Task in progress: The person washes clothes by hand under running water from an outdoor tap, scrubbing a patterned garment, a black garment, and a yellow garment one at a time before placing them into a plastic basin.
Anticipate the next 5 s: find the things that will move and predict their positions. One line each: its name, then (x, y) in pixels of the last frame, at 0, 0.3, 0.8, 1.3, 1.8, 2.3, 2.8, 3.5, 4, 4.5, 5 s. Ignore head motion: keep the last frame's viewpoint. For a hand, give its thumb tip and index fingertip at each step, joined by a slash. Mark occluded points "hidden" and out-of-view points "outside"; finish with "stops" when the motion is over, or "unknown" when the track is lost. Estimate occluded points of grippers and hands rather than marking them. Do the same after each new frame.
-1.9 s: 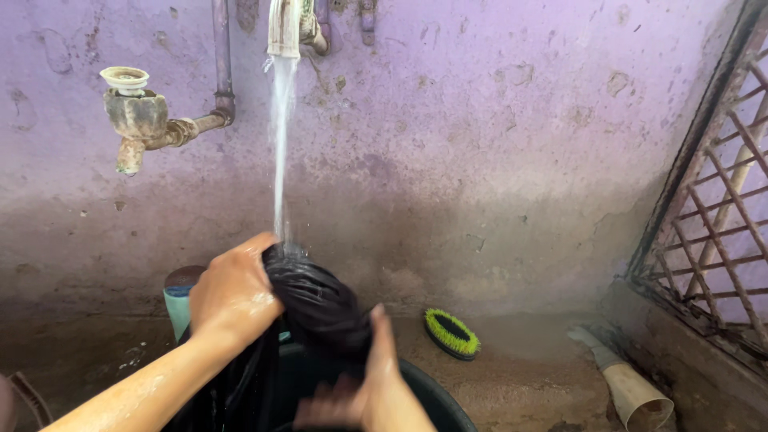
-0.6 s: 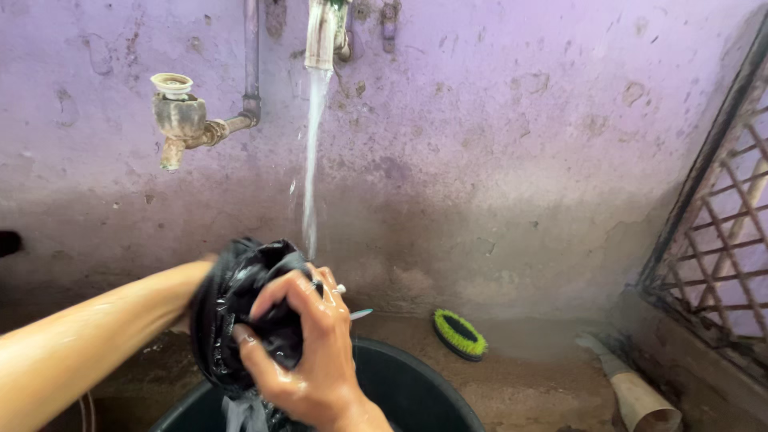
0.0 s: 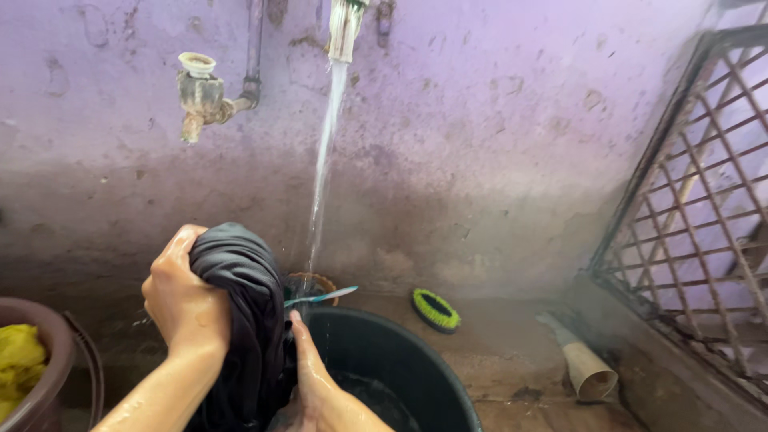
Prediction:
black garment: (246, 312) (262, 317) (302, 337) (341, 327) (295, 348) (276, 366) (288, 276) (194, 378) (230, 363) outside outside
left hand: (208, 255)/(211, 238) (223, 284)/(216, 267) (276, 309)/(257, 299) (347, 355)/(362, 275) (220, 262)/(284, 285) (295, 309)/(284, 285) (260, 223)/(233, 211) (252, 292)/(292, 274) (255, 328)/(260, 325) outside outside
right hand: (294, 317)/(251, 367) (340, 288)/(300, 291) (347, 297)/(361, 320) (357, 277)/(324, 280) (324, 317)/(300, 325) (303, 359)/(307, 370) (394, 268)/(335, 262) (174, 423)/(125, 376) outside outside outside

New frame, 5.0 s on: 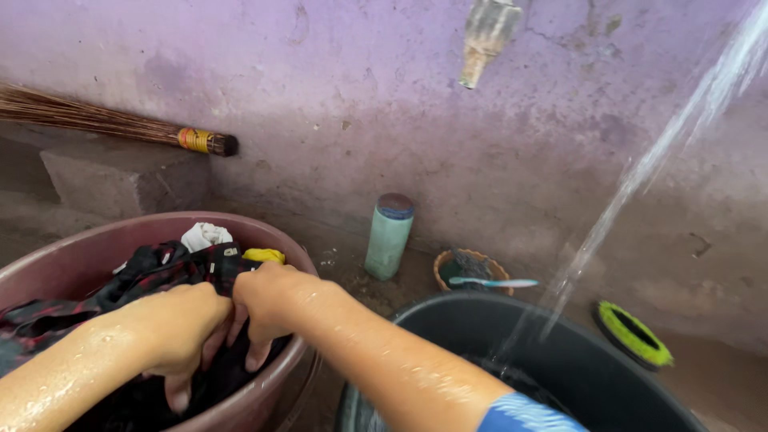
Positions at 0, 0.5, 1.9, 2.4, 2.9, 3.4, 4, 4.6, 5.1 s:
plain yellow garment: (264, 256) (264, 256) (352, 222) (471, 277) (538, 297) (560, 271) (616, 330) (541, 311) (537, 316)
left hand: (171, 395)/(194, 357) (232, 342)/(223, 334) (302, 241)/(294, 192) (418, 239)/(427, 275) (505, 228)/(501, 222) (532, 196)/(561, 186) (525, 210)/(475, 234) (538, 239)/(550, 257) (523, 230)/(499, 255)
right hand: (265, 362)/(243, 340) (224, 354)/(217, 304) (403, 196)/(392, 169) (517, 238)/(485, 219) (546, 241)/(606, 214) (692, 253)/(607, 256) (697, 215)/(644, 233) (589, 253)/(542, 291) (597, 257)/(575, 275)

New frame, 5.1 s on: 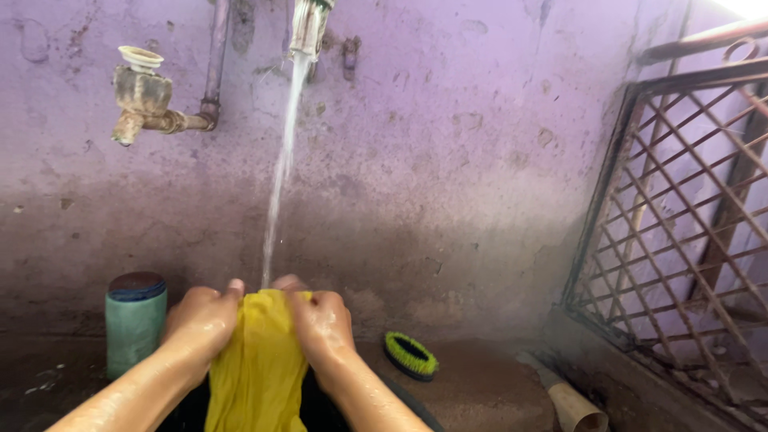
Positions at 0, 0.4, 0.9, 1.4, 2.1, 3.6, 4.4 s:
plain yellow garment: (259, 360) (267, 370) (247, 389) (235, 387) (239, 370) (300, 292) (240, 367)
left hand: (239, 282)/(229, 312) (264, 309)/(274, 324) (254, 317)/(242, 300) (238, 315)/(232, 294) (182, 289)/(115, 246) (270, 347)/(231, 331) (230, 312)/(261, 246)
right hand: (292, 291)/(290, 312) (313, 278)/(296, 289) (270, 331)/(273, 330) (243, 349)/(260, 364) (327, 291)/(308, 300) (389, 226)/(373, 207) (227, 310)/(278, 261)

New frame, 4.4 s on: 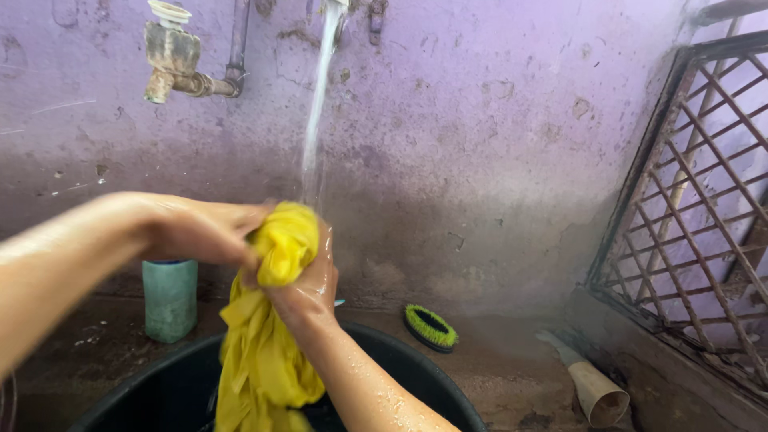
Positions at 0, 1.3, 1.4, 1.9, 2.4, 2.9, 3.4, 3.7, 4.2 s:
plain yellow garment: (270, 324) (295, 324) (308, 311) (325, 276) (336, 260) (271, 253) (275, 251) (249, 255) (214, 317)
left hand: (260, 270)/(289, 209) (331, 217)/(308, 180) (326, 283)/(293, 195) (296, 268)/(291, 259) (301, 250)/(285, 249) (219, 193)/(196, 181) (216, 183)/(236, 194) (246, 208)/(298, 219) (277, 311)/(288, 330)
right hand: (257, 269)/(306, 224) (292, 271)/(293, 251) (338, 232)/(340, 219) (373, 236)/(356, 236) (358, 232)/(344, 239) (404, 250)/(314, 256) (328, 243)/(322, 252) (266, 257)/(293, 252) outside

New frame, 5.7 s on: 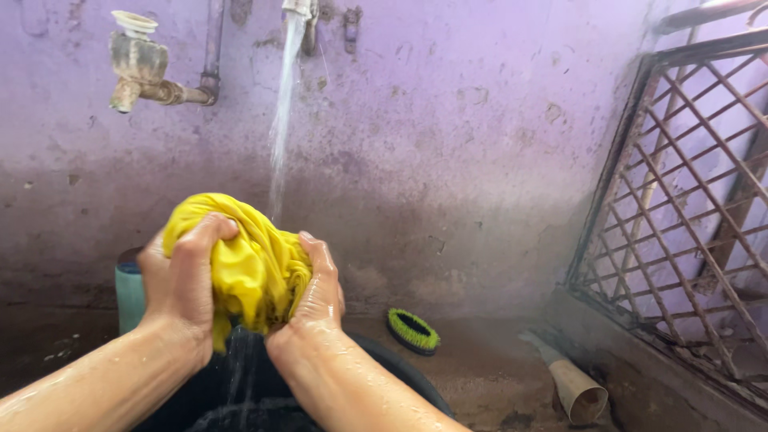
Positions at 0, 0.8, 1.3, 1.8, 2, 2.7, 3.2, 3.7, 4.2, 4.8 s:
plain yellow garment: (244, 266) (229, 282) (241, 377) (127, 333) outside outside outside outside outside outside
left hand: (225, 220)/(227, 219) (206, 233)/(264, 257) (292, 354)/(294, 375) (161, 283)/(168, 282) outside outside outside outside outside outside
right hand: (307, 226)/(279, 232) (227, 258)/(269, 212) outside outside outside outside outside outside outside outside

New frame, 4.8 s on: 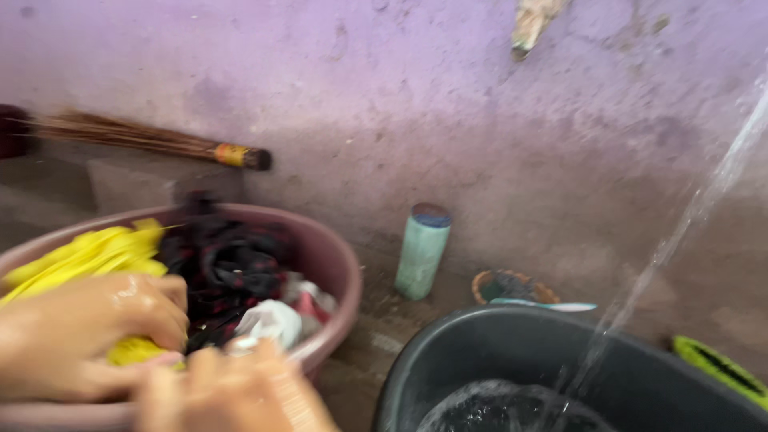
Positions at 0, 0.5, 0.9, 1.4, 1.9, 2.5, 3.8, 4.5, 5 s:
plain yellow garment: (96, 270) (63, 339) (63, 339) (63, 339) (63, 339) (63, 339) (63, 339) hidden hidden
yellow garment with gray trim: hidden hidden (215, 367) (215, 367) (217, 377) (212, 363) (446, 168) (616, 325) (604, 321)
white garment: (266, 326) (235, 381) (178, 300) (188, 294) (169, 290) (173, 287) (244, 341) hidden hidden
black and red plaid garment: (222, 264) (222, 264) (237, 256) (244, 245) (247, 247) (239, 249) (346, 267) (339, 275) (339, 275)
pink plastic basin: (174, 324) (155, 345) stops
left hand: (168, 377)/(164, 368) (221, 417)/(271, 302) (193, 272)/(199, 232) (196, 265)/(200, 234) (166, 249)/(178, 222) (183, 254)/(181, 221) (334, 286)/(336, 270) (561, 256)/(554, 290) (655, 230)/(651, 218)
right hand: (180, 424)/(230, 379) (260, 370)/(299, 347) (288, 292)/(300, 275) (210, 403)/(244, 341) (233, 367)/(244, 350) (244, 364)/(256, 317) (559, 77)/(547, 69) (663, 261)/(612, 251) (642, 267)/(589, 276)

